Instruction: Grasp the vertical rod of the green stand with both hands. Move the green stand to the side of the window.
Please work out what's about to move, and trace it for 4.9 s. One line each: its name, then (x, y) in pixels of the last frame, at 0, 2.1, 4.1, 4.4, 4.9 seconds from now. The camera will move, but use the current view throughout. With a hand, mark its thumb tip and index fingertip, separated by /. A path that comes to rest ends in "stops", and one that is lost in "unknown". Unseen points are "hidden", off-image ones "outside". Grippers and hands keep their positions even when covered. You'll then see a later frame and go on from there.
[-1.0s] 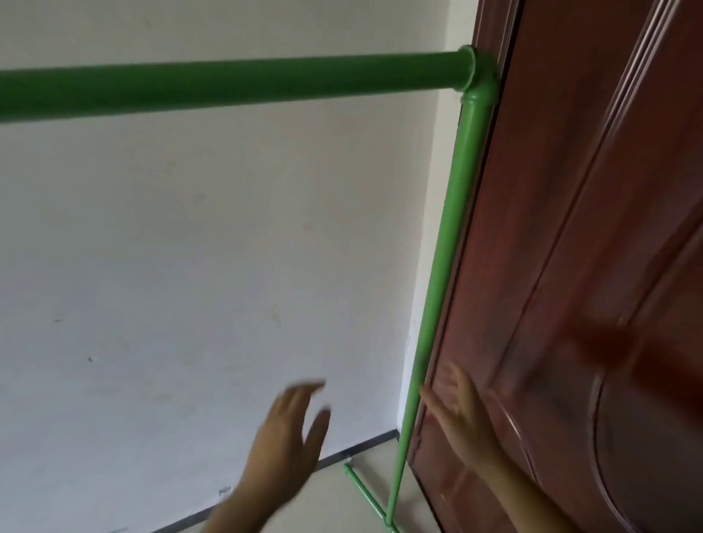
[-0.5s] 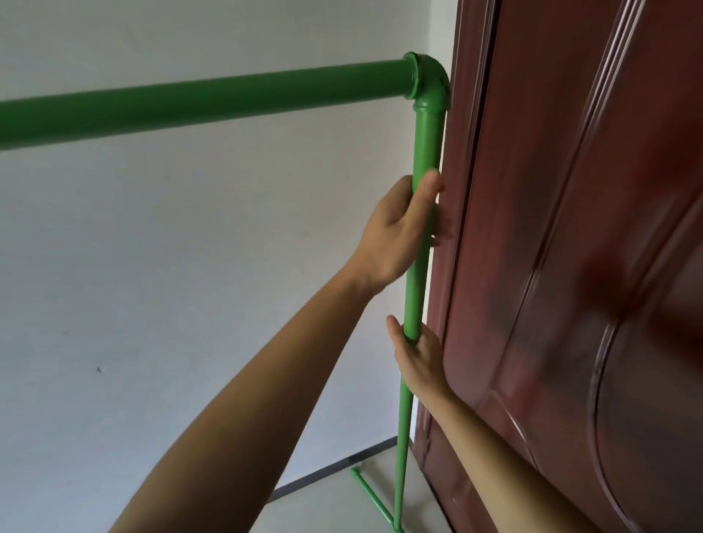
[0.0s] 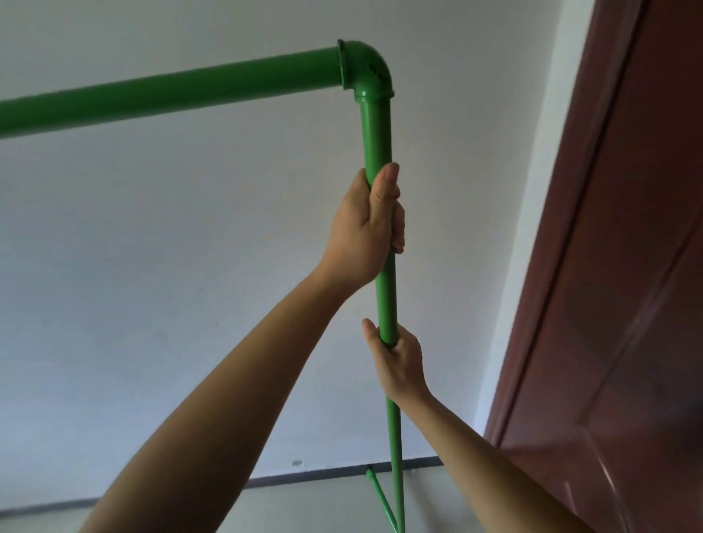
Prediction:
green pipe stand: (377, 148) (281, 214) outside outside outside
left hand: (391, 165)/(395, 199) outside unknown
right hand: (367, 324)/(388, 352) (277, 342)/(312, 361) outside outside outside

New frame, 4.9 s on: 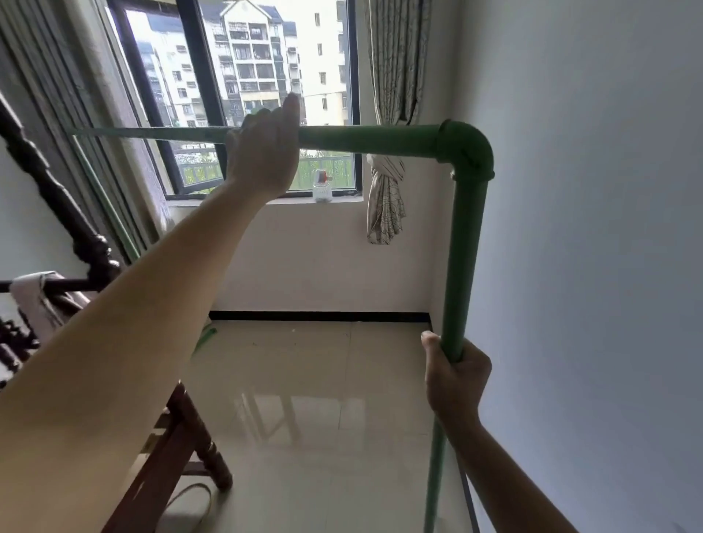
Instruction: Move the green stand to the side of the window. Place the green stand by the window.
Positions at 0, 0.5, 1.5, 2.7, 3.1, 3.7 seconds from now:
green pipe stand: (465, 236) (457, 155) (394, 156) (402, 136) stops
left hand: (286, 104)/(287, 125) (315, 77)/(316, 106) (335, 121)/(332, 122) (359, 120)/(352, 112) (363, 120)/(355, 111) (366, 124)/(360, 111)
right hand: (427, 332)/(436, 368) (427, 239)/(435, 264) (385, 208)/(395, 219) (393, 166)/(396, 175) (399, 185)/(402, 194) (398, 180)/(404, 185)

